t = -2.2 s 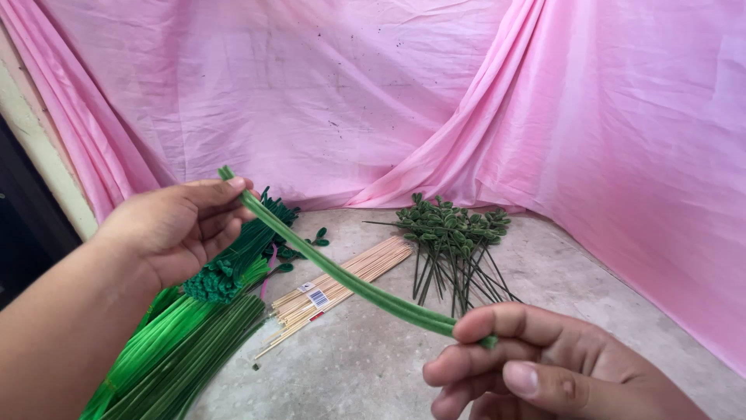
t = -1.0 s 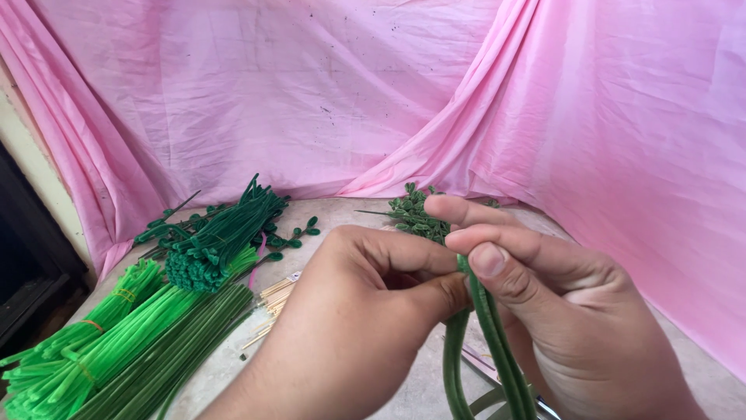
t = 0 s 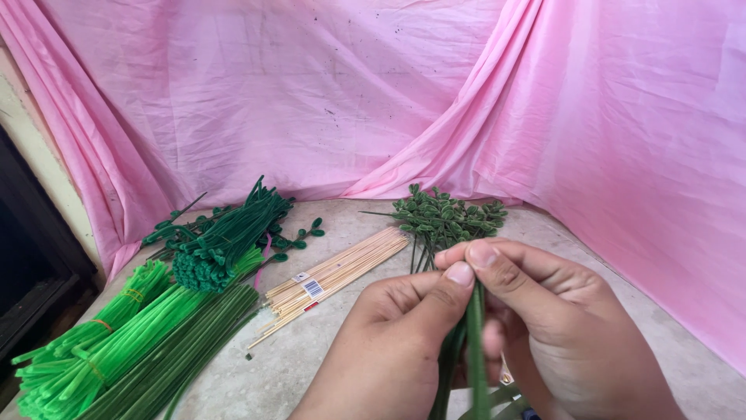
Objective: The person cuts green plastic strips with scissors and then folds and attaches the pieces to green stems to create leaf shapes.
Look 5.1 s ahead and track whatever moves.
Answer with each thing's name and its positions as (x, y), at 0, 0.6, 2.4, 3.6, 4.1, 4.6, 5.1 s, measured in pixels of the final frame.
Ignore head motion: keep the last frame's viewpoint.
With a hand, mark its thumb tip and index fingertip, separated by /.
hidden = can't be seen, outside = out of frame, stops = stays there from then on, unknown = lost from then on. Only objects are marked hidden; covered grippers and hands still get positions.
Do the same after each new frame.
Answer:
pair of green pipe cleaners: (472, 344) (431, 332) (432, 395) (318, 269) (324, 224) (370, 234) (403, 227)
scissors with dark blue handles: (508, 381) (508, 381) hidden (553, 328) (508, 332) (426, 339) (491, 269)
left hand: (471, 262)/(496, 339) (445, 270)/(487, 311) (438, 354)/(453, 401) (286, 244)/(280, 224) (289, 209)/(276, 186) (334, 236)/(320, 219) (342, 224)/(342, 228)
right hand: (479, 254)/(442, 261) (469, 272)/(439, 250) (437, 340)/(424, 346) (580, 358)/(575, 328) unknown

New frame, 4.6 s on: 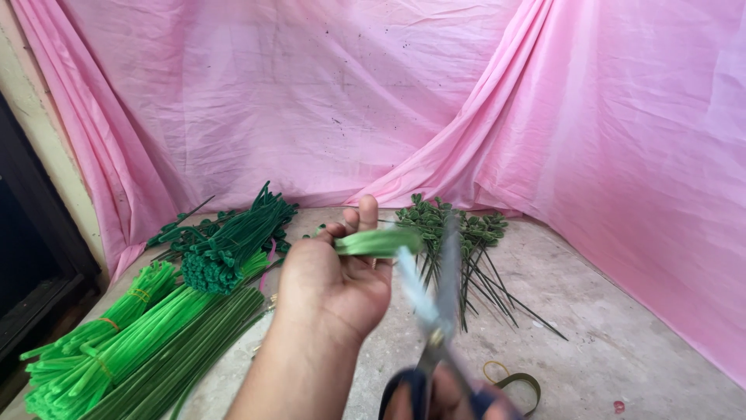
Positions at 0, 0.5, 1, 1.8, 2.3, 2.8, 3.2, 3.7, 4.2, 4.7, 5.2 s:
pair of green pipe cleaners: (375, 243) (408, 237) (397, 246) (414, 293) (412, 307) (357, 323) (324, 393) (332, 392) stops
scissors with dark blue handles: (436, 344) (500, 277) (500, 297) (490, 294) (467, 303) (534, 349) (555, 371) (541, 360) (564, 364) stops
left hand: (342, 243)/(330, 227) (351, 232)/(352, 236) (338, 222)/(345, 234) (355, 282)/(365, 294) (354, 297)/(360, 311) (354, 334)/(351, 354) (387, 396)/(381, 368) outside/(153, 385) (160, 407)/(144, 401) (173, 404)/(150, 397) (160, 398)/(147, 404)
right hand: (521, 371)/(403, 414) (588, 272)/(455, 331) (568, 295)/(502, 325) (577, 281)/(472, 335) (503, 312)/(469, 373) (527, 371)/(569, 398) (573, 388)/(578, 383) (533, 369)/(532, 371) (516, 384)/(521, 387) (519, 368)/(519, 380) (521, 364)/(519, 378)

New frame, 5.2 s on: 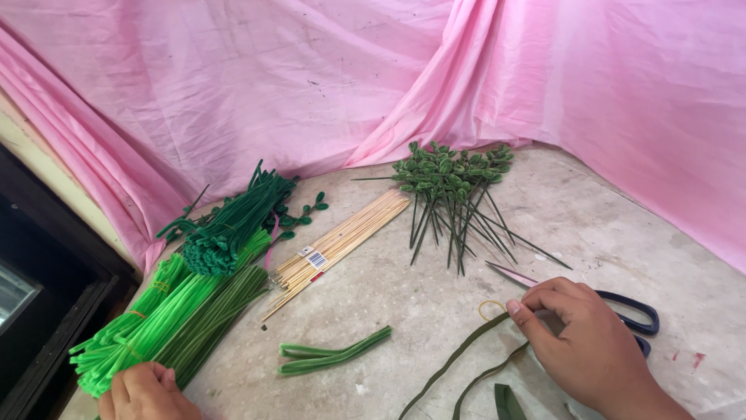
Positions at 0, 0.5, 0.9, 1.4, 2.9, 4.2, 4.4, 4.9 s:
long green pipe cleaner: hidden hidden (209, 328) (217, 317) (281, 349) (360, 379) (347, 379) (340, 387)
left hand: (177, 376)/(163, 383) (172, 372)/(169, 353) (172, 370)/(176, 363) (177, 367)/(182, 362) (270, 318)/(294, 315) (333, 332)/(347, 320) (327, 307)/(335, 293) (334, 316)/(346, 301)
right hand: (514, 307)/(516, 321) (519, 307)/(520, 322) (519, 307)/(522, 321) (519, 305)/(524, 322) (358, 379)/(344, 384) (340, 314)/(332, 311) (341, 312)/(335, 330) (331, 326)/(318, 331)

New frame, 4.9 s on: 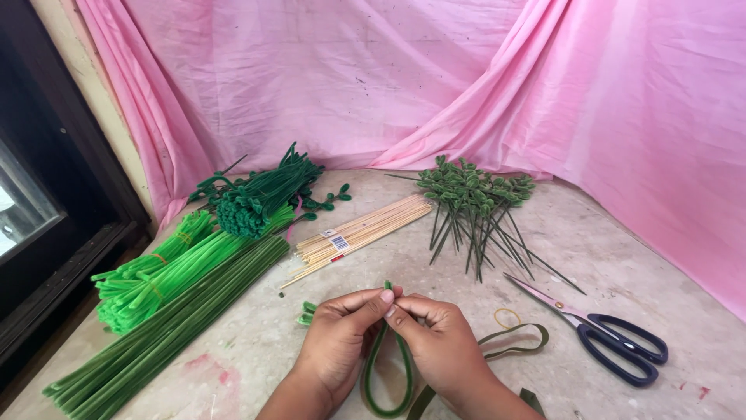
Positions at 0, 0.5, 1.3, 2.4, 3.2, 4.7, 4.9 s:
long green pipe cleaner: (388, 367) (387, 370) (393, 367) (313, 234) (378, 243) (399, 298) (360, 257)
scissors with dark blue handles: (577, 317) (577, 317) (577, 317) (577, 317) (581, 301) (557, 252) (566, 326)
left hand: (393, 297)/(401, 288) (394, 298)/(400, 298) (389, 292)/(401, 291) (285, 183)/(295, 183) (339, 177)/(351, 181) (369, 239)/(374, 255) (357, 268)/(343, 290)
right hand: (385, 307)/(370, 311) (382, 312)/(376, 326) (389, 305)/(388, 334) (442, 381)/(454, 402) (607, 323)/(628, 343) (535, 277)/(535, 328) (572, 343)/(613, 355)

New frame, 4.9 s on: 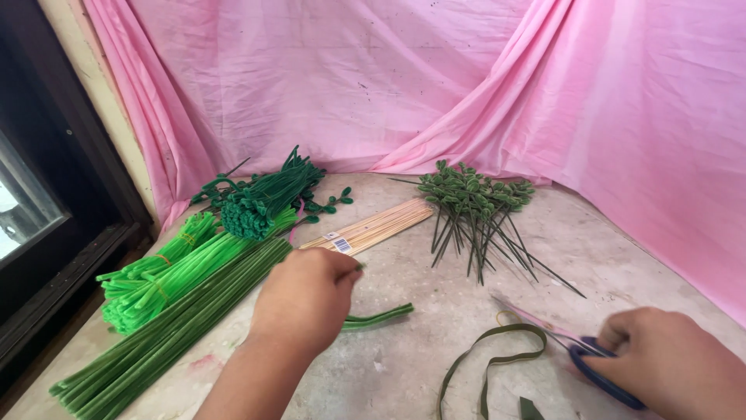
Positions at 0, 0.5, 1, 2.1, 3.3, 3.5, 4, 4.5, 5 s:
long green pipe cleaner: (359, 268) (348, 335) (325, 333) hidden hidden hidden hidden hidden hidden
short green pipe cleaner piece: hidden hidden hidden (407, 333) (431, 270) (421, 285) (436, 345) (458, 301) (451, 332)
scissors with dark blue handles: (565, 338) (574, 325) (582, 324) stops
left hand: (355, 280)/(341, 302) (378, 332)/(383, 325) (365, 330)/(372, 328) (432, 294)/(428, 300) (387, 244)/(394, 269) (413, 270)/(405, 308) (435, 354)/(420, 394) (409, 280)/(407, 348) (425, 328)/(385, 354)
right hand: (571, 354)/(612, 366) (572, 334)/(567, 336) (382, 335)/(384, 335) (435, 282)/(432, 284) (431, 271)/(428, 273) (429, 287)/(424, 288) (441, 346)/(446, 362) (457, 303)/(457, 314) (435, 337)/(424, 345)

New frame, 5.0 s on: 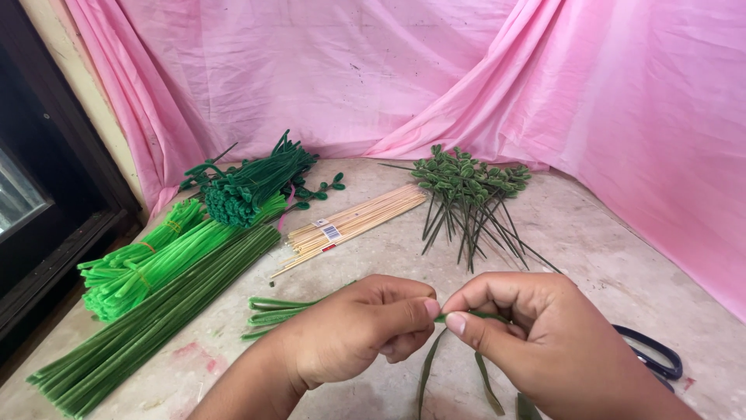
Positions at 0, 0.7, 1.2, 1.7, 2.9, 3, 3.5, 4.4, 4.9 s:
short green pipe cleaner piece: (466, 315) (462, 308) (458, 315) (455, 329) (462, 322) (462, 318) (472, 284) (472, 316) (480, 296)
left hand: (441, 311)/(400, 337) (437, 302)/(441, 314) (443, 306)/(444, 318) (448, 316)/(447, 332) (446, 323)/(446, 327) (448, 320)/(450, 321) (463, 304)/(463, 306) (461, 296)/(465, 305) (465, 306)/(474, 314)
right hand: (449, 320)/(438, 329) (468, 313)/(458, 318) (462, 321)/(455, 333) (455, 333)/(451, 346) (469, 316)/(465, 321) (473, 312)/(470, 308) (482, 300)/(470, 289) (476, 312)/(465, 299) (475, 314)/(483, 334)

